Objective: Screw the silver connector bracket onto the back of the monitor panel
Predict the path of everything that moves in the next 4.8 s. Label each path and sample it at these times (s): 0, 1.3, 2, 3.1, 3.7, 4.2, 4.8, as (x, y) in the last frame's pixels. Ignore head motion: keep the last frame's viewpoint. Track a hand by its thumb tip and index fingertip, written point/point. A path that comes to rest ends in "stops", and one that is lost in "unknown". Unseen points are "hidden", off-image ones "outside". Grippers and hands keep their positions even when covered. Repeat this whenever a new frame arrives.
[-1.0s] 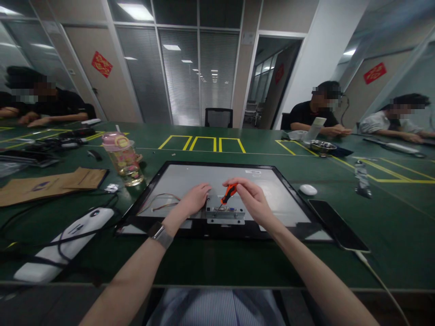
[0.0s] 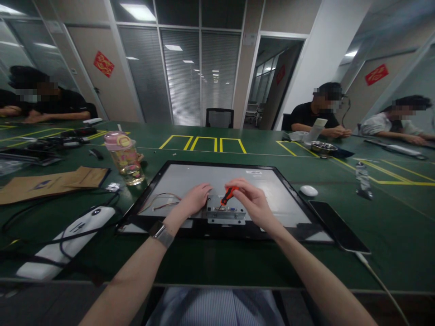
left hand: (207, 194)/(214, 189) (204, 184)/(208, 183) (194, 168)/(195, 169) (203, 192)/(202, 191) (202, 193)/(204, 193) (205, 190)/(211, 190) (203, 193)/(213, 191)
right hand: (233, 191)/(225, 188) (232, 190)/(226, 178) (232, 188)/(226, 176) (235, 186)/(230, 182) stops

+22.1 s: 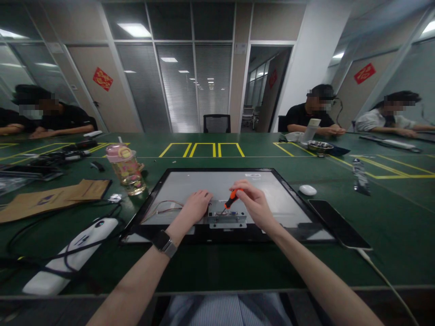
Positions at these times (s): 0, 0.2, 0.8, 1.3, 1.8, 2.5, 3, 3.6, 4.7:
right hand: (236, 191)/(230, 190) (240, 188)/(232, 181) (237, 190)/(227, 183) (237, 193)/(228, 182) (239, 191)/(231, 177) (234, 195)/(231, 189) (239, 191)/(232, 191) (238, 193)/(234, 193) (236, 193)/(232, 190)

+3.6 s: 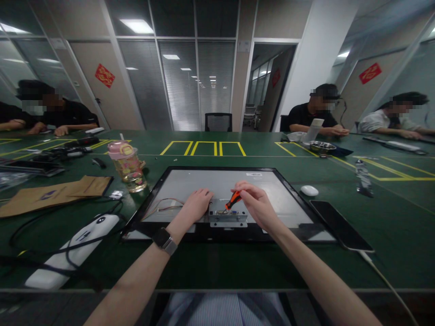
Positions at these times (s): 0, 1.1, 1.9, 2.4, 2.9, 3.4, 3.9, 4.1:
right hand: (240, 192)/(235, 192) (238, 192)/(234, 189) (241, 192)/(231, 184) stops

